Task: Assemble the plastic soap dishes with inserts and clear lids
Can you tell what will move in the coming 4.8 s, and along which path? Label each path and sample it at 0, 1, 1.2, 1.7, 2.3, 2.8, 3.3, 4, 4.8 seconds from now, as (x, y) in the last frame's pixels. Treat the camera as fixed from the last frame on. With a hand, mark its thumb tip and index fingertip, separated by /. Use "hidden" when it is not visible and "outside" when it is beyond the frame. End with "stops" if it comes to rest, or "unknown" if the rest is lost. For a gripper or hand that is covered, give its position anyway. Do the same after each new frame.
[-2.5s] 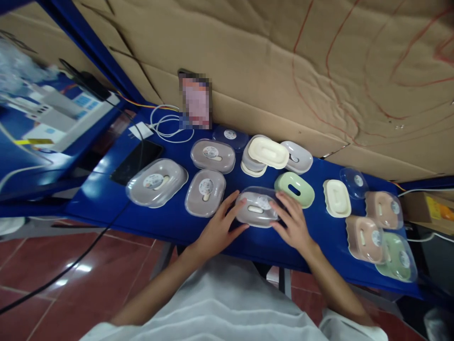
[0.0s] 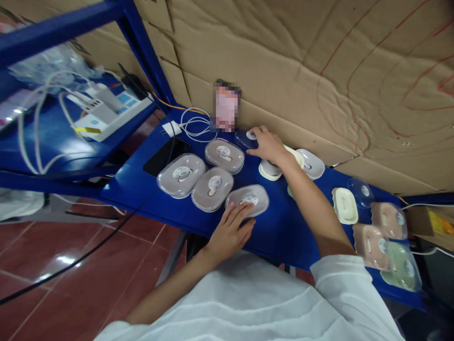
grey oval soap dish: (247, 202) (254, 180) stops
clear lid with sticker: (248, 200) (255, 179) stops
clear lid with sticker: (249, 138) (269, 218) (267, 220) (265, 207) (265, 207) (265, 207) (268, 210) (285, 214) (283, 216)
green slotted soap dish insert: (291, 191) (291, 191) (291, 191) (291, 191) (305, 206) (281, 223) (277, 222) (268, 219) (272, 216)
cream oval soap tray: (294, 157) (294, 157) (291, 158) (303, 218) (306, 219) hidden hidden hidden hidden
left hand: (248, 227)/(254, 223) (257, 235)/(261, 231) (255, 234)/(258, 233) (254, 233)/(262, 236) (276, 228)/(281, 227) (277, 228)/(285, 226) (260, 227)/(271, 208) (269, 230)/(284, 216) (275, 234)/(287, 210)
right hand: (248, 152)/(249, 133) (295, 193)/(297, 180) (289, 173)/(291, 165) (298, 249)/(298, 238) (318, 226)/(316, 218) (292, 242)/(290, 228) (289, 239)/(309, 217) (284, 234)/(297, 214) (285, 235)/(296, 214)

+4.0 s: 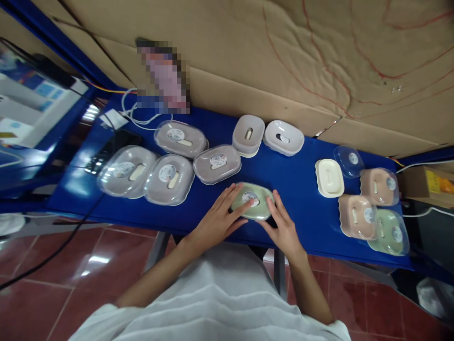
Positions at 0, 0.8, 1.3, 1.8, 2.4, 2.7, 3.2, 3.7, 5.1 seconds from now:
clear lid with sticker: (252, 200) (251, 201) (251, 205) (244, 212) (245, 209) (242, 207) (213, 115) (220, 119) (215, 120)
green slotted soap dish insert: (253, 203) (256, 200) (253, 209) (250, 211) (250, 209) (246, 205) (216, 118) (224, 123) (215, 123)
cream scalloped soap tray: (330, 178) (330, 178) (330, 178) (330, 178) (330, 178) (330, 178) (330, 178) (330, 178) (237, 198)
left hand: (243, 217)/(254, 201) (249, 221)/(258, 194) (250, 225)/(255, 194) (240, 234)/(248, 204) (243, 228)/(251, 200) (238, 226)/(246, 195) (213, 132)/(214, 102) (216, 138)/(225, 109) (221, 218)/(228, 212)
right hand: (261, 219)/(268, 197) (261, 219)/(269, 196) (264, 222)/(264, 204) (258, 226)/(254, 213) (259, 224)/(257, 208) (259, 226)/(264, 215) (263, 219)/(265, 199) (263, 217)/(263, 199) (270, 181)/(268, 172)

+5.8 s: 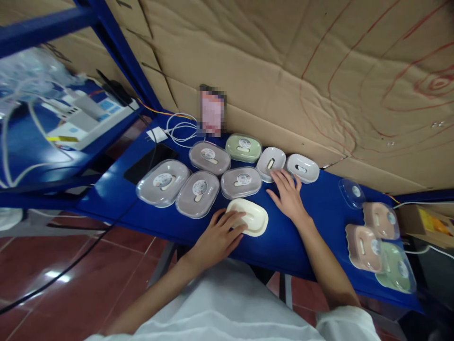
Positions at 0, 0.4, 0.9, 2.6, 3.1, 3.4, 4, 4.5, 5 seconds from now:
grey scalloped slotted insert: (270, 163) (274, 166) (279, 169) (303, 205) (303, 205) (303, 205) (303, 205) (301, 204) (297, 201)
pink lidded soap dish: (381, 220) (381, 220) (381, 220) hidden (354, 201) (354, 201) (352, 200) (355, 203) (355, 203)
right hand: (270, 188)/(271, 171) (277, 191)/(276, 178) (275, 180)/(273, 169) unknown

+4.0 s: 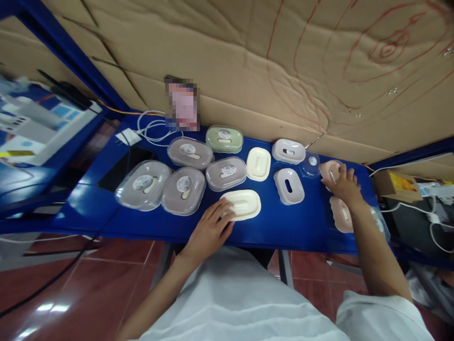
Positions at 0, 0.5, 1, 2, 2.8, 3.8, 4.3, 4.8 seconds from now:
grey scalloped slotted insert: (289, 186) (287, 185) (281, 182) (248, 202) (249, 209) (246, 213) (191, 158) (188, 157)
cream oval soap tray: (258, 164) (258, 164) (258, 164) (258, 164) (258, 164) (258, 164) (261, 177) (277, 177)
clear lid with sticker: (310, 164) (310, 164) (310, 164) (310, 164) (252, 205) (247, 210) (189, 154) (187, 153)
left hand: (231, 221)/(237, 217) (230, 221)/(236, 217) (231, 222)/(237, 215) (237, 220)/(248, 210) (236, 224)/(242, 197) (234, 227)/(242, 202) (190, 175)/(171, 147) (251, 204)/(271, 193)
right hand: (322, 177)/(343, 165) (287, 187)/(287, 177) (282, 200)/(275, 186) (259, 217)/(250, 205) (270, 227)/(264, 210) (271, 199)/(264, 178) (258, 194)/(257, 191) (290, 169)/(286, 160)

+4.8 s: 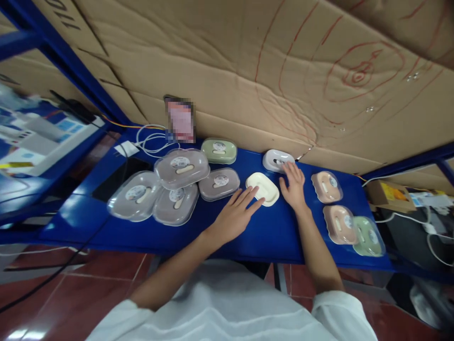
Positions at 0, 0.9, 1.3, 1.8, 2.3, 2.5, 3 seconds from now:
grey oval slotted insert: (278, 161) (242, 207) (243, 208) (235, 208) (243, 208) stops
clear lid with sticker: hidden (277, 163) (276, 179) (235, 203) (245, 205) stops
pink lidded soap dish: (327, 187) (327, 187) (327, 187) (327, 187) (327, 187) (328, 187) (300, 181)
left hand: (243, 215)/(262, 204) (232, 224)/(241, 216) (232, 224)/(241, 211) (232, 222)/(230, 197) (234, 223)/(235, 200) (234, 223)/(238, 202) (232, 222)/(237, 204)
right hand: (282, 180)/(278, 171) (251, 218)/(243, 209) (272, 187)/(277, 174) (237, 225)/(233, 202) (270, 196)/(271, 178) (299, 179)/(311, 171) (312, 191)/(317, 178)

